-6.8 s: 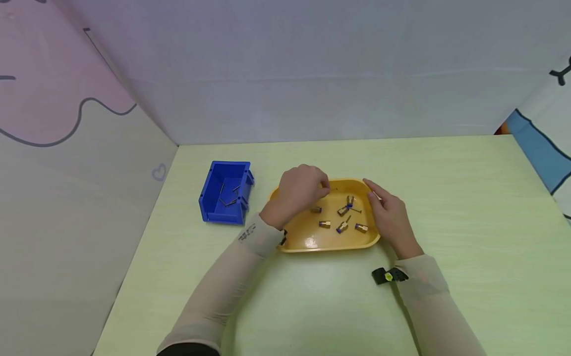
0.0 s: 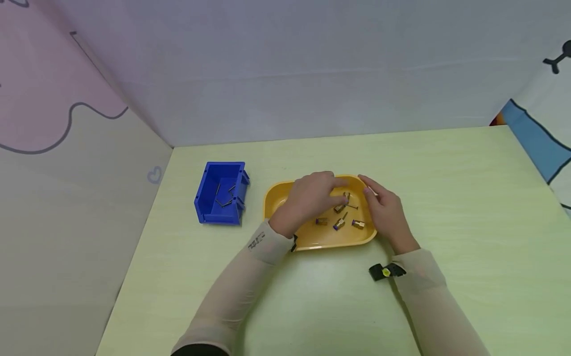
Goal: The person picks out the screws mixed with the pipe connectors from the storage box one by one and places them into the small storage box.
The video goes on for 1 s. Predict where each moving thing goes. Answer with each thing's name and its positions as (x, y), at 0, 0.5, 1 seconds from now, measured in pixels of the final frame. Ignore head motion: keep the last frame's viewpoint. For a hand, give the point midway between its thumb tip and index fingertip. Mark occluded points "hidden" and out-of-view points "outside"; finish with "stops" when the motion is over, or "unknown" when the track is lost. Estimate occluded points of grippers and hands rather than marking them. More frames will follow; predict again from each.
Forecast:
left hand: (347, 194) (356, 203) (350, 203)

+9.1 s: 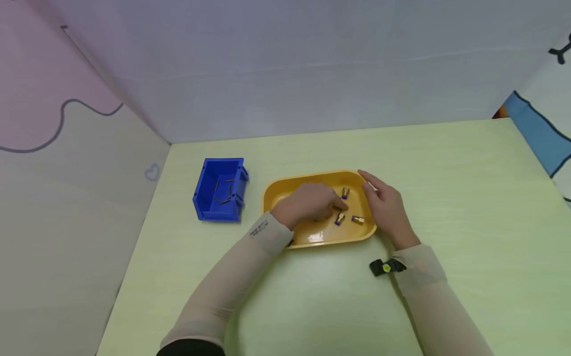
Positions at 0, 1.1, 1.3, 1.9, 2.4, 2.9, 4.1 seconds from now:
small dark screw: hidden hidden hidden (338, 206) (315, 180) (266, 164) (217, 164)
left hand: (339, 209) (336, 214) (336, 214) (336, 208) (313, 184) (266, 168) (217, 167)

